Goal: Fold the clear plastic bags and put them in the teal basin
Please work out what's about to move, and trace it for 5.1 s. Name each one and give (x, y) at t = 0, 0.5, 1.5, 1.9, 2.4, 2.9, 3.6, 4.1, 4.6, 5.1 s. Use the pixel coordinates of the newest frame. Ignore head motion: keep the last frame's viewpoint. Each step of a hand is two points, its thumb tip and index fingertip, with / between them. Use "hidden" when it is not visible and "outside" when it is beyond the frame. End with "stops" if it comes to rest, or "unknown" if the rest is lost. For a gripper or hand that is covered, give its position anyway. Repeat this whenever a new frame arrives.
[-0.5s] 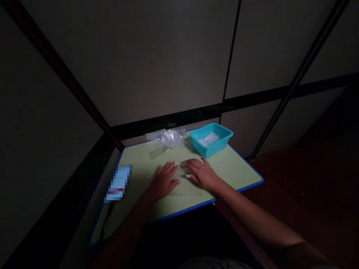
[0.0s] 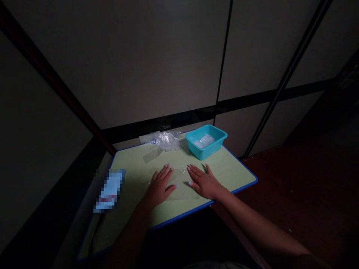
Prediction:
clear plastic bag: (178, 185) (172, 186) (174, 183) (174, 183) (170, 185) (174, 185) (166, 188) (170, 185) (170, 185) (166, 186)
left hand: (174, 186)/(174, 170) (169, 182)/(170, 168) (169, 184)/(170, 170) (168, 181)/(167, 167) (151, 176)/(138, 164) (169, 189)/(170, 175) (149, 188)/(146, 178) (172, 198)/(169, 181) (167, 206)/(165, 188) (167, 227)/(167, 205)
right hand: (189, 184)/(186, 169) (173, 188)/(168, 173) (178, 181)/(174, 165) (180, 178)/(179, 163) (180, 179)/(180, 163) (178, 183)/(178, 167) (179, 183)/(176, 165) (179, 183)/(177, 166) (194, 203)/(186, 183) (196, 216)/(184, 200)

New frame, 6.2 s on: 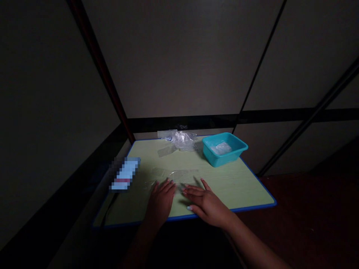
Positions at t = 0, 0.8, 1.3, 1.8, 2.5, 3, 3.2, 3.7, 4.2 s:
left hand: (172, 193)/(178, 187) (155, 199)/(160, 194) (156, 187)/(161, 184) (160, 175)/(162, 179) (159, 169)/(160, 172) (159, 170)/(159, 172) (159, 169)/(159, 168) (158, 171)/(153, 163) (182, 195)/(181, 178)
right hand: (189, 209)/(180, 194) (201, 200)/(195, 189) (192, 209)/(190, 187) (195, 179)/(198, 186) (195, 172)/(197, 174) (197, 171)/(199, 173) (197, 172)/(200, 174) (199, 169)/(200, 169) (193, 182)/(186, 171)

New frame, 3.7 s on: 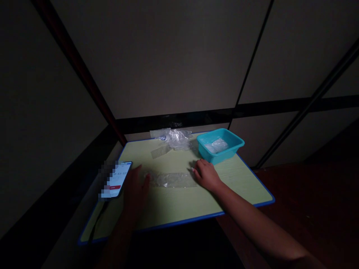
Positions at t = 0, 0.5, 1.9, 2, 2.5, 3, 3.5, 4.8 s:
clear plastic bag: (173, 180) (174, 179) (159, 180) (163, 180) (163, 181) (167, 181) (170, 181) (166, 181)
left hand: (150, 175)/(144, 166) (177, 199)/(176, 180) (188, 189)/(184, 172) (198, 188)/(191, 169) (186, 188)/(178, 174) (156, 192)/(149, 180) (177, 204)/(174, 184) (138, 183)/(141, 177)
right hand: (194, 170)/(195, 170) (188, 184)/(181, 172) (187, 188)/(181, 173) (189, 188)/(181, 174) (186, 188)/(180, 172) stops

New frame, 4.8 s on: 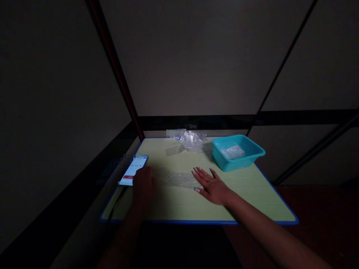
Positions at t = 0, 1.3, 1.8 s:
left hand: (153, 177)/(156, 171) (182, 189)/(175, 175) (183, 191)/(180, 177)

